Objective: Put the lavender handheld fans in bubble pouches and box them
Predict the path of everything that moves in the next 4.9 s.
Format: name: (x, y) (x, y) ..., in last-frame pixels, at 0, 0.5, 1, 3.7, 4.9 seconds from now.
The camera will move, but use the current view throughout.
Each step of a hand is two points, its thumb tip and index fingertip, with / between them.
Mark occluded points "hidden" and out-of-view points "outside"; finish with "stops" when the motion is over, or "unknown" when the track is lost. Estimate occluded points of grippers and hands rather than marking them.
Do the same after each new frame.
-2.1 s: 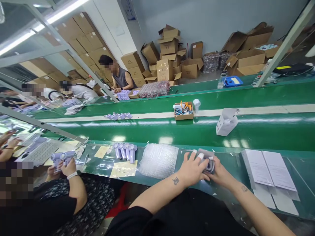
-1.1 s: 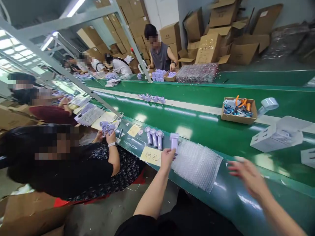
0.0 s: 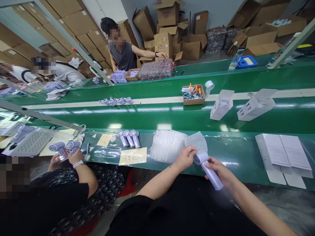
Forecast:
lavender handheld fan: (208, 169) (221, 173) (257, 157) hidden hidden
lavender handheld fan: (135, 138) (135, 138) (135, 138) (145, 137) hidden
clear bubble pouch: (196, 144) (203, 156) (237, 158) hidden hidden
clear bubble pouch: hidden hidden hidden (171, 147) (191, 145)
left hand: (194, 153)/(197, 155) (212, 161)/(213, 163) (234, 162)/(237, 154) (147, 141)/(151, 145) (198, 164)/(198, 165)
right hand: (204, 163)/(205, 158) (218, 164)/(222, 168) (254, 162)/(247, 163) (189, 134)/(190, 134) unknown

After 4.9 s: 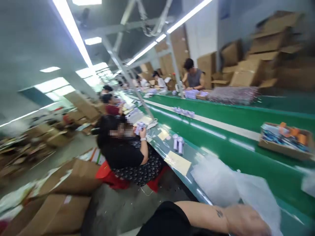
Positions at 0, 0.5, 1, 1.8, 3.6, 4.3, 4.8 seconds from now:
white product box: hidden hidden hidden hidden outside outside (301, 163)
lavender handheld fan: hidden hidden hidden outside outside outside (306, 162)
lavender handheld fan: (181, 144) (181, 144) (181, 144) (181, 144) (181, 144) (181, 144) (195, 158)
clear bubble pouch: (257, 199) (264, 206) (273, 215) outside outside outside (306, 163)

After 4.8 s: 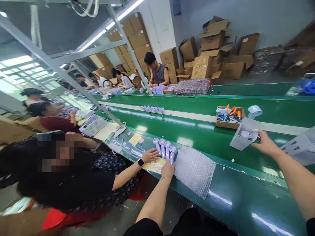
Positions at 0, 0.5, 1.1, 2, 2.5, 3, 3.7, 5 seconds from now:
white product box: (245, 134) outside stops
lavender handheld fan: (173, 154) (205, 170) (240, 230) (282, 219) outside outside outside (263, 229)
clear bubble pouch: hidden (209, 175) (228, 180) (294, 214) outside outside hidden outside
left hand: (175, 164)/(170, 161) (197, 176)/(195, 175) (224, 191)/(225, 196) unknown
right hand: (249, 140)/(252, 130) (204, 166)/(201, 166) (244, 228)/(242, 211) outside/(304, 222) outside unknown

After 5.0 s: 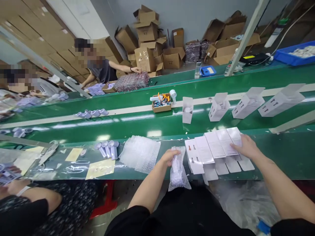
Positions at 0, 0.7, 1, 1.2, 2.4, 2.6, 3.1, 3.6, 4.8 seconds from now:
white product box: (194, 156) (180, 148) (171, 145) (163, 143) (170, 140) (171, 143) (171, 142) (166, 140) (170, 139)
lavender handheld fan: (177, 170) (139, 183) (142, 178) (143, 175) (160, 135) (162, 136) (163, 132) hidden (166, 140)
clear bubble pouch: (178, 172) (140, 184) (143, 179) (144, 176) (161, 133) (163, 132) (164, 129) hidden (166, 140)
left hand: (181, 153)/(181, 152) (134, 160)/(137, 159) (135, 155)/(137, 154) (135, 152)/(138, 152) (156, 126)/(155, 126) (160, 131)/(160, 131) (161, 136)/(160, 130) (160, 149)/(161, 142) (165, 143)/(164, 137)
right hand: (223, 148)/(229, 136) (178, 147)/(174, 149) (167, 143)/(165, 143) (162, 133)/(161, 130) (165, 148)/(170, 137) stops

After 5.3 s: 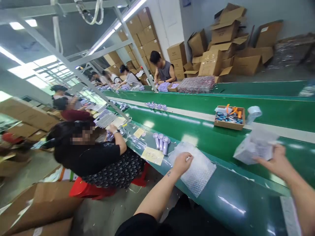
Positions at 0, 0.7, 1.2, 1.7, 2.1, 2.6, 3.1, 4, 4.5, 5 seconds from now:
white product box: (251, 160) (298, 150) stops
white product box: (291, 216) (291, 216) (291, 216) (291, 216) (291, 216) (291, 216) (291, 216) (277, 208) (232, 181) (220, 171)
lavender handheld fan: (166, 145) (183, 152) (227, 205) (208, 205) (222, 216) (233, 223) (237, 223) (219, 180) (226, 168) (227, 176)
clear bubble pouch: (198, 170) (198, 170) (199, 168) (206, 171) (218, 177) (212, 179) (222, 188) (221, 181) (228, 167) (227, 173)
left hand: (192, 157)/(191, 158) (181, 160)/(181, 160) (195, 179)/(195, 179) (204, 175)/(206, 178) (208, 185)/(212, 189) (227, 204)/(229, 207) (232, 203)/(233, 206) (210, 164)/(207, 165) (213, 161)/(210, 159) (218, 167)/(217, 167)

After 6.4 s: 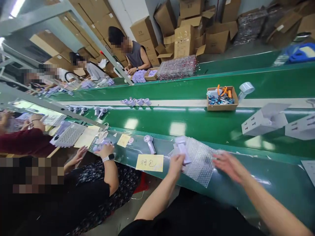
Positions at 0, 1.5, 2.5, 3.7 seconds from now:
lavender handheld fan: (183, 149) outside outside outside
clear bubble pouch: (201, 164) (261, 165) (273, 177) (266, 175)
left hand: (183, 155)/(185, 161) (246, 187)/(251, 187) (258, 186)/(262, 189) (265, 200)/(268, 199)
right hand: (225, 152)/(220, 155) (273, 205)/(269, 195) (293, 207)/(293, 201) (293, 213)/(290, 205)

